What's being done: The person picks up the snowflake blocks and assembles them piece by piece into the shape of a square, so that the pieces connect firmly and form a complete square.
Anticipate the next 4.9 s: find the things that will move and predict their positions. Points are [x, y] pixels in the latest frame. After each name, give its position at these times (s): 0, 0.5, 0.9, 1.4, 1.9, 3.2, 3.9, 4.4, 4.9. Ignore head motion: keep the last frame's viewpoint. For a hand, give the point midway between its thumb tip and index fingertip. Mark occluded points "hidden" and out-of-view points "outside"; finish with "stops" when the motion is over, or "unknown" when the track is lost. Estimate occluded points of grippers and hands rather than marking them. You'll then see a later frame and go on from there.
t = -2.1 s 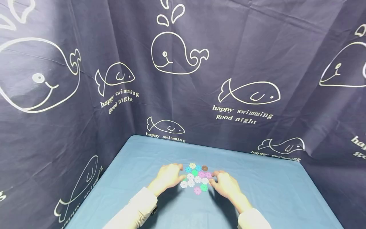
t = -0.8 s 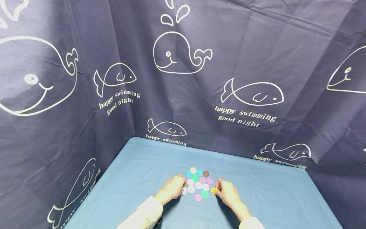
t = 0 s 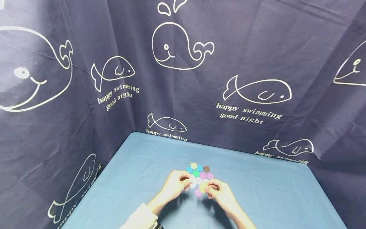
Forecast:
yellow snowflake block: [204, 188] [203, 188] [203, 188] [202, 187] [201, 188] [191, 184] [194, 188] stops
pink snowflake block: [198, 193] [198, 193] [198, 193] [198, 193] [198, 193] [200, 185] [200, 188] stops
left hand: [197, 182] [199, 183] [199, 184] [199, 185] [199, 189] [194, 184] [197, 186] stops

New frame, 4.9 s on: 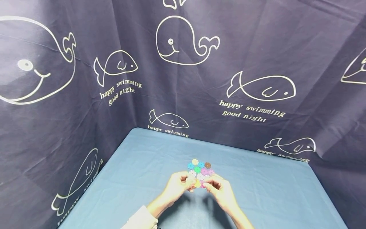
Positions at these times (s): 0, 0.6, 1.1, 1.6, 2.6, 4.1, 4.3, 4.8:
yellow snowflake block: [197, 183] hidden hidden hidden hidden [189, 206] [188, 205] [185, 201]
pink snowflake block: [202, 184] [196, 187] [197, 189] [198, 186] [199, 189] [194, 200] [192, 198] [190, 194]
green snowflake block: hidden [205, 187] [207, 192] [206, 186] [206, 190] [198, 198] [196, 193] [194, 190]
left hand: [200, 183] [200, 187] [201, 190] [201, 187] [203, 189] [199, 197] [198, 196] [196, 192]
right hand: [206, 185] [207, 187] [211, 193] [210, 184] [208, 187] [201, 190] [203, 183] [211, 186]

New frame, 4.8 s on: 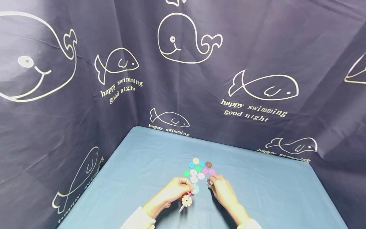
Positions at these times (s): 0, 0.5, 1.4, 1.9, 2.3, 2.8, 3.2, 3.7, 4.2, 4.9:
white snowflake block: [182, 208] [183, 209] [190, 206] [192, 205] [193, 208] [190, 208] [194, 210] [209, 220] [204, 221] [203, 222]
yellow snowflake block: [186, 200] [188, 201] [191, 196] [193, 196] [193, 198] [191, 199] [195, 201] [203, 212] [199, 212] [199, 213]
pink snowflake block: [191, 193] [192, 194] [192, 189] [194, 189] hidden hidden hidden [199, 203] [196, 205] [196, 206]
green snowflake block: [195, 189] [196, 189] [195, 182] [197, 183] [196, 185] [196, 187] [198, 189] [196, 198] [193, 200] [193, 201]
white snowflake block: [209, 182] [210, 189] [202, 185] [203, 185] [202, 186] [202, 188] [202, 189] [200, 193] stops
white snowflake block: [201, 176] [201, 176] [201, 176] [201, 176] [201, 176] [201, 176] [201, 176] [201, 176] [201, 176] [208, 189]
left hand: [197, 191] [198, 191] [197, 185] [198, 185] [198, 187] [199, 187] [200, 188] [203, 194] [202, 196] [200, 196]
right hand: [212, 185] [212, 190] [208, 187] [208, 188] [207, 188] [206, 190] [206, 190] [206, 193] [210, 178] [210, 189]

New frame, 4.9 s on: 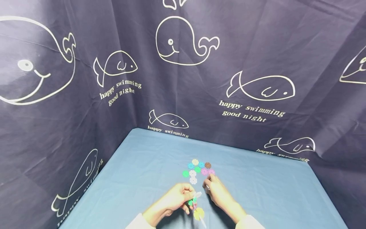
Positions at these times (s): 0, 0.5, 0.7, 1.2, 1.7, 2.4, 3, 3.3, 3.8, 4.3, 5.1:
white snowflake block: [203, 223] [202, 223] [203, 222] [203, 221] [203, 225] [204, 228] [210, 220] [206, 217] [206, 220] [205, 225] [203, 225]
pink snowflake block: [195, 207] [194, 206] [194, 206] [195, 204] [195, 207] [197, 210] [194, 211] [190, 209] stops
green snowflake block: [192, 202] [192, 201] [192, 201] [192, 200] [193, 201] [195, 205] [187, 207] [183, 205] stops
white snowflake block: [198, 195] [197, 194] [198, 194] [199, 193] [199, 196] [201, 200] [190, 200] [186, 198] hidden hidden hidden
white snowflake block: [208, 189] [213, 200] [211, 190] [207, 193] [206, 195] [207, 198] [194, 194] [189, 192] [191, 193] [192, 195] [194, 195]
white snowflake block: [193, 181] [193, 181] [193, 181] [193, 181] [193, 181] [193, 181] [193, 181] [192, 180] [202, 191] [202, 189] [200, 188]
left hand: [200, 197] [200, 197] [200, 196] [201, 195] [202, 197] [205, 201] [196, 198] [191, 194] [192, 195] [194, 198] [197, 197]
right hand: [210, 190] [214, 197] [211, 190] [209, 190] [208, 193] [208, 195] [199, 185] [196, 188] [204, 194] [205, 190] [203, 190]

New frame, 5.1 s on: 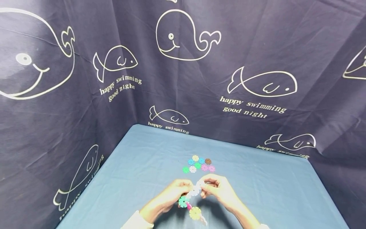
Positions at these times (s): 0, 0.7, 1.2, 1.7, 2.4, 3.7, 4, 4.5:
white snowflake block: [203, 220] [198, 226] [192, 224] [186, 223] [180, 216] [180, 217] [180, 219] [179, 220]
yellow snowflake block: [195, 213] [192, 217] [196, 220] [183, 213] [178, 207] [179, 208] stops
light purple snowflake block: [212, 169] [212, 169] [212, 169] [212, 169] [211, 169] [207, 187] stops
right hand: [204, 186] [205, 192] [205, 192] [204, 191] [215, 178] [208, 188] stops

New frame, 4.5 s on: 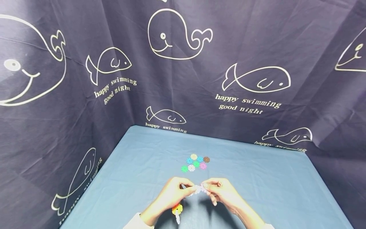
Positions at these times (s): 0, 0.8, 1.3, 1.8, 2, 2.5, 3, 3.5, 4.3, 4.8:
white snowflake block: [178, 219] [179, 222] [178, 221] hidden hidden hidden hidden hidden [214, 223] [213, 226]
yellow snowflake block: [177, 209] [178, 212] [177, 212] [180, 223] [185, 226] [189, 223] [191, 223] [193, 223] [205, 221] [204, 223]
pink snowflake block: hidden hidden hidden [177, 215] [179, 221] [181, 219] [184, 221] [186, 220] [197, 220] [195, 221]
green snowflake block: hidden hidden hidden [174, 206] [174, 214] [174, 214] [177, 217] [179, 217] [189, 218] [188, 219]
white snowflake block: hidden hidden hidden [181, 203] [179, 208] [177, 207] [180, 210] [181, 209] [189, 209] [189, 210]
white snowflake block: [197, 189] [198, 190] [197, 191] [192, 196] [190, 198] [184, 192] [186, 194] [188, 194] stops
light purple snowflake block: [204, 187] [203, 190] [203, 191] [198, 193] [195, 194] [186, 186] [188, 187] [187, 185] [191, 185] [190, 187]
pink snowflake block: [203, 165] [203, 165] [203, 165] [203, 165] [203, 165] [202, 165] [206, 181] [197, 185] [198, 186] [196, 188]
left hand: [200, 191] [201, 192] [201, 193] [195, 189] [196, 195] [189, 189] [191, 191] [191, 188] [193, 188] [194, 188]
right hand: [205, 187] [205, 190] [204, 191] [201, 193] [198, 191] [205, 173] [210, 183] [203, 184] [205, 189] [202, 191]

